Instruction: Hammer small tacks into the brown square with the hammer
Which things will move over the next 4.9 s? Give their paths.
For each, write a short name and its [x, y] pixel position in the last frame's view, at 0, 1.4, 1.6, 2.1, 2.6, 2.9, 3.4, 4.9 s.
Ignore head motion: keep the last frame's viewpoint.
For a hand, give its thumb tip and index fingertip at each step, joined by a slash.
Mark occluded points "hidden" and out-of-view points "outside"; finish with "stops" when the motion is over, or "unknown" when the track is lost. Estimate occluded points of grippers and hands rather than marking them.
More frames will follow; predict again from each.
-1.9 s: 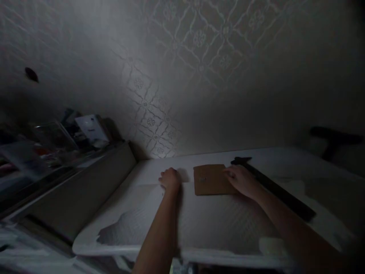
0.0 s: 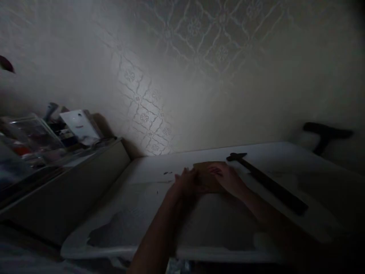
black hammer: [261, 177] [261, 177] [261, 177] [261, 177] [261, 177] [261, 174] [245, 165] [237, 168]
left hand: [209, 191]/[199, 170] [213, 192]/[203, 172] [213, 192]/[203, 172] [213, 192]/[203, 171] [212, 187]/[205, 171] [211, 187]/[205, 170] [206, 188]/[199, 169] [204, 184]/[197, 168]
right hand: [213, 173]/[207, 170] [211, 176]/[203, 173] [211, 176]/[203, 174] [212, 176]/[204, 174] [233, 164]/[233, 158] [247, 167]/[249, 166] [233, 163]/[229, 157] [225, 167]/[217, 161]

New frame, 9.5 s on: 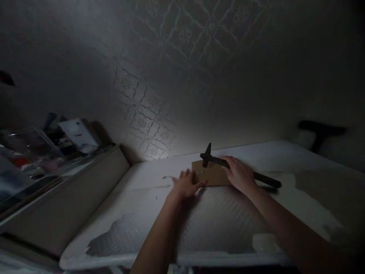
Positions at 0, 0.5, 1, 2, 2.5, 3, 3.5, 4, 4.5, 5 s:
black hammer: [237, 167] [234, 167] [234, 167] [228, 170] [228, 169] [228, 170] [228, 170] [230, 169] [232, 169] [234, 169]
right hand: [225, 167]/[220, 160] [223, 168]/[216, 162] [224, 168]/[216, 161] [219, 169]/[210, 163] [220, 170]/[210, 163] [220, 170]/[210, 163] [220, 170]/[211, 163] [221, 170]/[212, 163] [222, 170]/[214, 163] [224, 169]/[216, 162]

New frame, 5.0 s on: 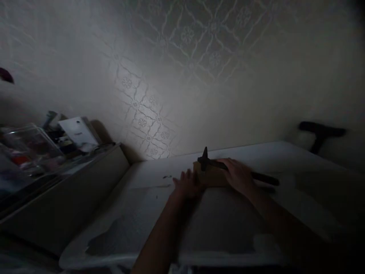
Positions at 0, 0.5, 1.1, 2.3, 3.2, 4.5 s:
black hammer: [234, 169] [235, 169] [239, 169] [265, 175] stops
small metal tack: hidden hidden hidden hidden [203, 171] [213, 171]
right hand: [224, 170]/[217, 163] [225, 169]/[218, 163] [228, 167]/[223, 161] [252, 168]/[250, 165] [208, 174]/[204, 173] [214, 171]/[213, 172]

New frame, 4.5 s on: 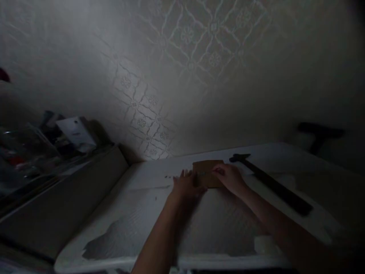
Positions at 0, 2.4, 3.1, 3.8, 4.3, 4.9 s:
black hammer: [264, 178] [264, 178] [263, 176] [248, 165] [246, 166] [246, 167]
right hand: [214, 172]/[212, 172] [221, 168]/[216, 168] [248, 168]/[249, 169] [234, 165]/[228, 158] [232, 168]/[225, 162] [234, 170]/[224, 164]

